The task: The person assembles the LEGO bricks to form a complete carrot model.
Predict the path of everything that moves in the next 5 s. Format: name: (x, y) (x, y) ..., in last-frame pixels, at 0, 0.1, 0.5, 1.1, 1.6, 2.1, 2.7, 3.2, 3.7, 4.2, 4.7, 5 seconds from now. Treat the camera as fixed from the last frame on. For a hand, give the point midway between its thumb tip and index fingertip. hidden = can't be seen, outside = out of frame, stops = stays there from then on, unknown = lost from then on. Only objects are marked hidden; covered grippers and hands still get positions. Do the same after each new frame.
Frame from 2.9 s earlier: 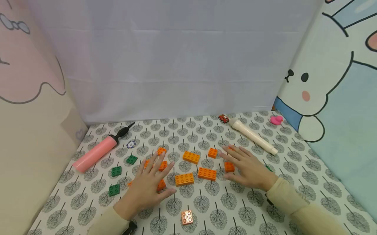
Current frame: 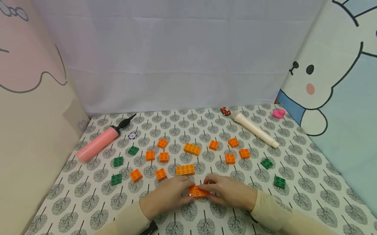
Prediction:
long yellow-orange brick: (186, 170) (186, 170) (186, 170) (186, 170) (184, 170) (187, 169) (211, 177) (210, 185) stops
left hand: (195, 194) (195, 193) (195, 192) (195, 192) (194, 191) (195, 192) (195, 191) (196, 190) (196, 190) (196, 190) (193, 157) (193, 150)
right hand: (201, 193) (201, 192) (200, 190) (201, 187) (187, 172) (188, 171) (212, 179) (212, 186) stops

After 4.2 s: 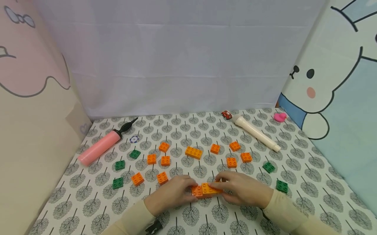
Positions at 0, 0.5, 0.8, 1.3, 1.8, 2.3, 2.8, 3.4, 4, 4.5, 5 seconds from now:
long yellow-orange brick: (194, 153) (194, 153) (195, 153) (194, 153) (185, 162) (188, 185) (192, 187) stops
left hand: (198, 194) (194, 160) (194, 153) (192, 153) (183, 163) (187, 186) (192, 188) stops
right hand: (213, 191) (214, 191) (214, 191) (213, 191) (213, 190) (213, 189) (213, 189) (212, 188) (212, 188) (224, 169) (229, 163)

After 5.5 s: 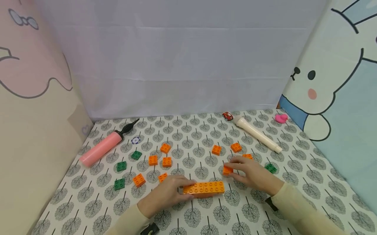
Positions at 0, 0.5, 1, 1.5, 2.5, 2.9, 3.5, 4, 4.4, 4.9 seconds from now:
small orange square brick: (228, 170) (222, 185) stops
small orange square brick: (248, 157) (248, 157) (248, 157) (248, 157) (247, 159) (247, 159) (222, 171) (210, 185) stops
right hand: (226, 170) (220, 186) (218, 185) (219, 185) (243, 157) (245, 158) (221, 171) (208, 185) stops

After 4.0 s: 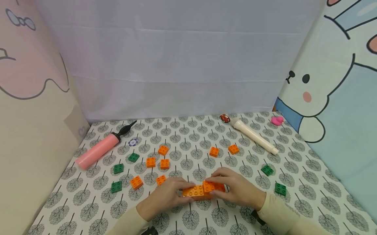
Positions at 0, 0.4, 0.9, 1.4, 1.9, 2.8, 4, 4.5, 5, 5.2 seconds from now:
small orange square brick: (161, 180) (161, 180) (161, 180) (161, 180) (162, 180) (190, 181) (198, 187) stops
left hand: (194, 193) (195, 192) (195, 193) (194, 193) (168, 179) (192, 182) (201, 188) (170, 185) (141, 183) (142, 182)

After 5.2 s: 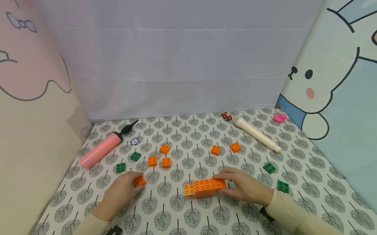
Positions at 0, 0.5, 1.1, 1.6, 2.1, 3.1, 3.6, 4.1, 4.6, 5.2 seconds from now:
long yellow-orange brick: (189, 190) (189, 189) (195, 193) stops
small orange square brick: (140, 181) (175, 182) (188, 188) stops
small orange square brick: (235, 148) (235, 148) (235, 148) (235, 148) (235, 148) (235, 149) (225, 165) (216, 181) stops
left hand: (144, 181) (177, 183) (192, 188) stops
right hand: (214, 184) (214, 184) (214, 184) (214, 184) (213, 184) (232, 150) (222, 164) (212, 183) (211, 183) (211, 178)

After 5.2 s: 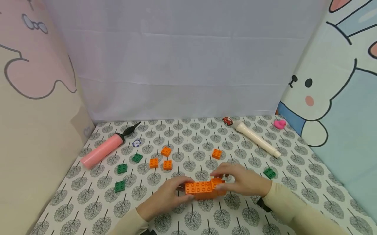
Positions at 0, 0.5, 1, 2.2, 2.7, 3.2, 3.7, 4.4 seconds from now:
small orange square brick: (217, 154) (216, 154) (215, 154) (207, 184) stops
left hand: (195, 191) (195, 191) (195, 191) (195, 191) (194, 191) (195, 190) (172, 166) (175, 167)
right hand: (212, 181) (215, 152) (213, 154) (205, 185) (204, 186) (216, 184) stops

